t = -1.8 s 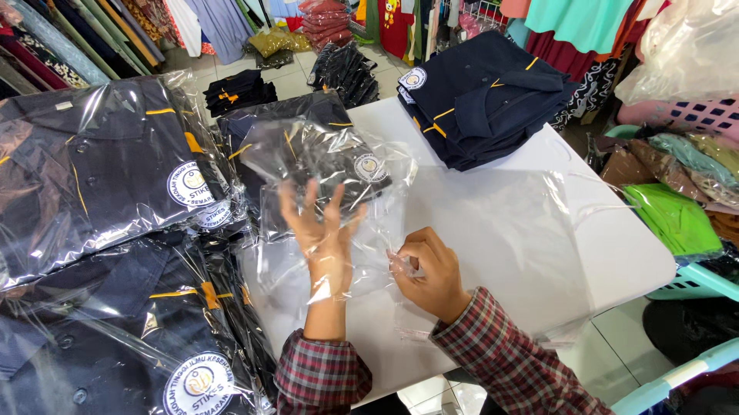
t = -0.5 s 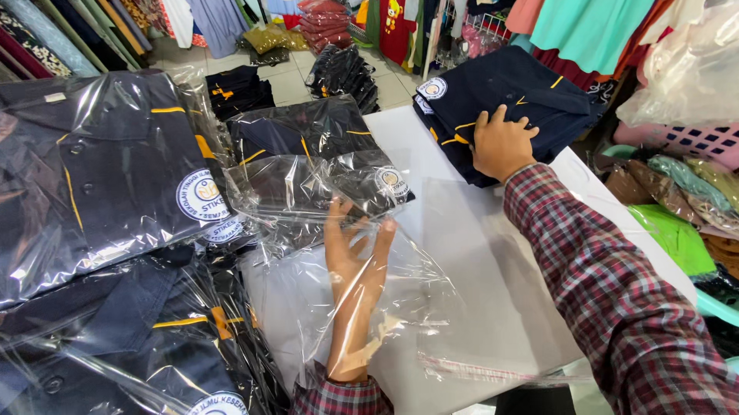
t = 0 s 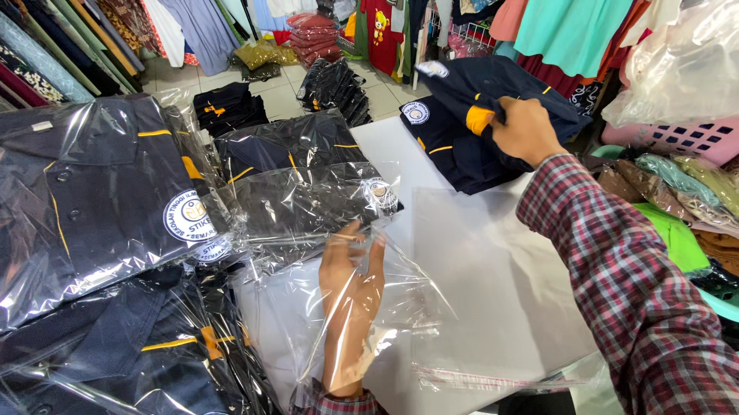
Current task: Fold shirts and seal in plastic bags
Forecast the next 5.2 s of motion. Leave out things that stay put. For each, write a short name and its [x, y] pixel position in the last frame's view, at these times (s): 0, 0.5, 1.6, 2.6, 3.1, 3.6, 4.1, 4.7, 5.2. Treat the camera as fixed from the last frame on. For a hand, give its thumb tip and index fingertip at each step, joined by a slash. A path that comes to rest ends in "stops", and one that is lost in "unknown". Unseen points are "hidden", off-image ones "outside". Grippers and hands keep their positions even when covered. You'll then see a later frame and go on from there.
clear plastic bag: [343, 259] [495, 278] [378, 339] stops
folded navy polo uniform set: [499, 95] [522, 88] [512, 121] [514, 239] [527, 306] [469, 297] [480, 288] [505, 298] [502, 302]
left hand: [384, 247]/[358, 227] [462, 341]/[486, 312] [463, 136]/[453, 150] [473, 230]/[450, 222] [484, 325]/[450, 302] [536, 333]/[552, 344] [449, 244]/[405, 210] [463, 267]/[418, 246] [464, 275]/[431, 260]
right hand: [488, 121]/[496, 114] [511, 121]/[513, 111] [597, 105]/[590, 111] [564, 204]/[539, 218] [545, 283]/[528, 252] [468, 242]/[441, 228] [522, 290]/[529, 301] [504, 336]/[491, 330] [524, 315]/[519, 307]

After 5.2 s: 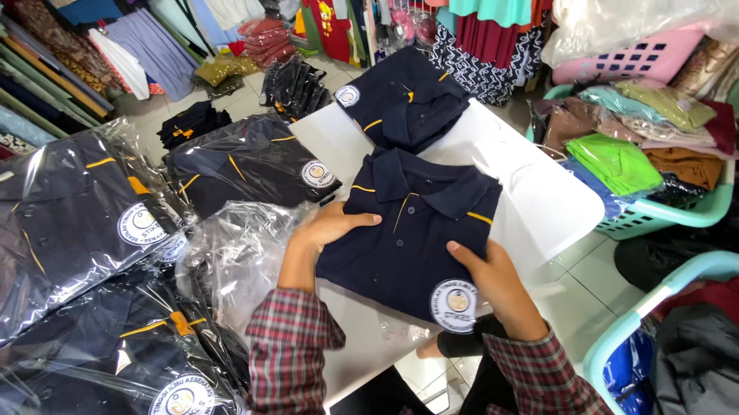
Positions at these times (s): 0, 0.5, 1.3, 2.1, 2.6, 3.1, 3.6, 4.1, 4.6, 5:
clear plastic bag: [237, 259] [237, 259] [237, 259] [237, 259] [237, 259] [237, 259] [237, 259] [237, 259] [250, 272] [290, 148]
folded navy polo uniform set: [410, 236] [411, 221] [403, 218] [418, 212] [419, 219] [423, 219] [426, 215] [486, 210] [512, 218] [543, 219]
left hand: [390, 225]/[372, 221] [354, 214]/[361, 203] [393, 227]/[381, 213] [397, 231]/[370, 208] [409, 237]/[407, 219] [395, 248]/[396, 229] [401, 246]/[396, 231] [294, 353]/[292, 378] [233, 307]/[223, 314] [251, 270]/[255, 262]
right hand: [444, 246]/[449, 243] [445, 241]/[441, 218] [421, 232]/[435, 211] [397, 216]/[430, 185] [396, 239]/[405, 207] [408, 235]/[416, 210] [418, 234]/[425, 219] [482, 226]/[475, 200] [507, 235]/[497, 208] [537, 241]/[515, 211]

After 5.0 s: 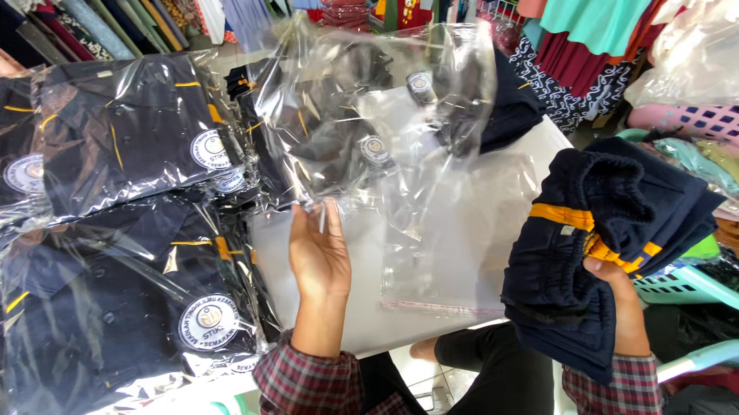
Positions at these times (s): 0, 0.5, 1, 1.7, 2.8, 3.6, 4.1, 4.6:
clear plastic bag: [369, 110] [407, 207] [409, 186] [412, 131] [400, 215] [377, 217] [398, 223] [428, 198]
folded navy polo uniform set: [600, 248] [612, 259] [598, 258] [617, 274] [612, 286] [596, 282] [593, 277] [592, 300]
left hand: [297, 216]/[302, 211] [355, 266]/[343, 259] [368, 164]/[361, 150] [358, 160]/[340, 158] [426, 276]/[416, 256] [274, 231]/[267, 234] [411, 303]/[398, 281] [381, 214]/[390, 208]
right hand: [588, 267]/[570, 233] [602, 278]/[587, 240] [591, 280]/[585, 248] [610, 294]/[603, 265] [608, 305]/[600, 269] [592, 302]/[583, 265] [585, 302]/[576, 259] [574, 331]/[584, 301]

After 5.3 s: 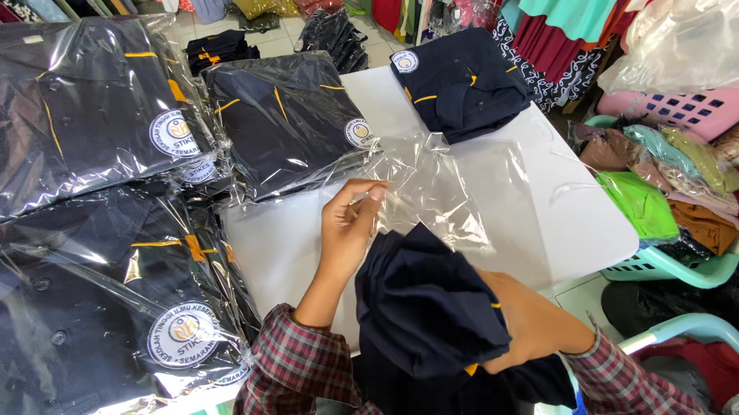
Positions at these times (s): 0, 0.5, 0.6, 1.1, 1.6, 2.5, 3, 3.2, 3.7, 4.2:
clear plastic bag: [421, 196] [417, 176] [419, 177] [428, 168] [420, 161] [431, 165] [410, 155] [411, 163] [407, 172] [410, 176]
folded navy polo uniform set: [445, 323] [463, 279] [455, 290] [455, 279] [456, 259] [451, 246] [441, 256] [443, 257] [449, 251] [440, 254]
left hand: [382, 199]/[390, 196] [393, 213]/[407, 204] [392, 214]/[410, 206] [401, 223]/[411, 210] [383, 213]/[376, 194] [402, 228]/[399, 220] [370, 195]/[347, 173] [369, 193]/[370, 192] [405, 223]/[408, 226] [518, 378]/[526, 299]
right hand: [477, 364]/[446, 299] [483, 319]/[483, 294] [477, 325]/[474, 293] [458, 298]/[458, 269] [454, 256]/[454, 243] [426, 240]/[483, 187] [469, 238]/[469, 197] [482, 238]/[489, 204] [384, 340]/[397, 254] [493, 206]/[489, 205]

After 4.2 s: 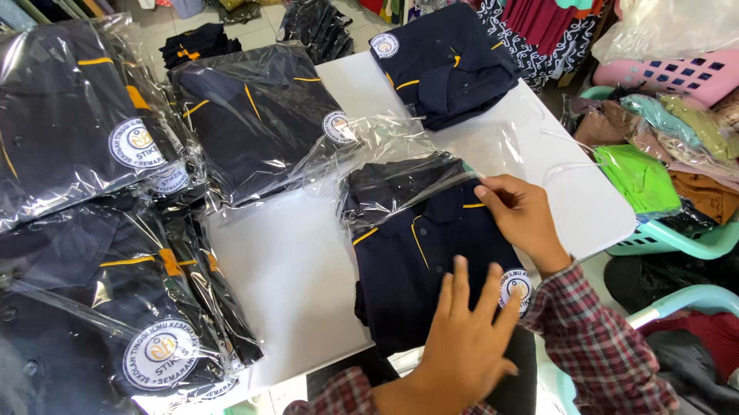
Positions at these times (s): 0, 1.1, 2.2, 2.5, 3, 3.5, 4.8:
clear plastic bag: [393, 167] [418, 171] [408, 186] [414, 186] [406, 186] [416, 191] [414, 190]
folded navy polo uniform set: [427, 248] [434, 248] [426, 247] [426, 243] [412, 234] [416, 240] [409, 238]
left hand: [511, 371]/[516, 291] [366, 220]/[367, 202] [381, 273]/[380, 269] [482, 345]/[493, 284] [458, 308]/[455, 245] [473, 341]/[445, 263] [491, 295]/[480, 230]
right hand: [480, 194]/[477, 193] [391, 356]/[378, 291] [401, 331]/[404, 287] [490, 239]/[495, 205] [497, 242]/[483, 230] [499, 270]/[492, 256] [487, 268]/[485, 241]

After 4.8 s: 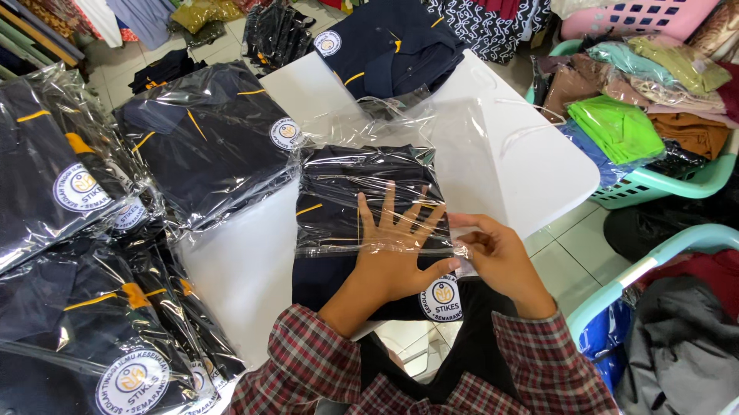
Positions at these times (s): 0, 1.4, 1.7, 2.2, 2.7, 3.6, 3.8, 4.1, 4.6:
clear plastic bag: [369, 184] [365, 194] [372, 204] [372, 201] [370, 212] [342, 213] [337, 218] [336, 224] [319, 238]
folded navy polo uniform set: [372, 233] [360, 235] [365, 238] [369, 240] [361, 195] [334, 145] [331, 140] [332, 145] [323, 149]
left hand: [458, 275]/[441, 212] [421, 291]/[428, 269] [415, 360]/[416, 308] [306, 257]/[308, 236] [281, 228]/[280, 226] [277, 223]/[279, 204] [283, 219]/[284, 211] [279, 214]/[280, 206] [253, 216]/[259, 243]
right hand: [455, 249]/[449, 222] [444, 262]/[430, 256] [457, 264]/[448, 257] [443, 245]/[441, 252] [441, 155]/[439, 165] [400, 179]/[407, 163] [381, 206]/[389, 196] [373, 219]/[385, 208] [365, 229]/[376, 223]

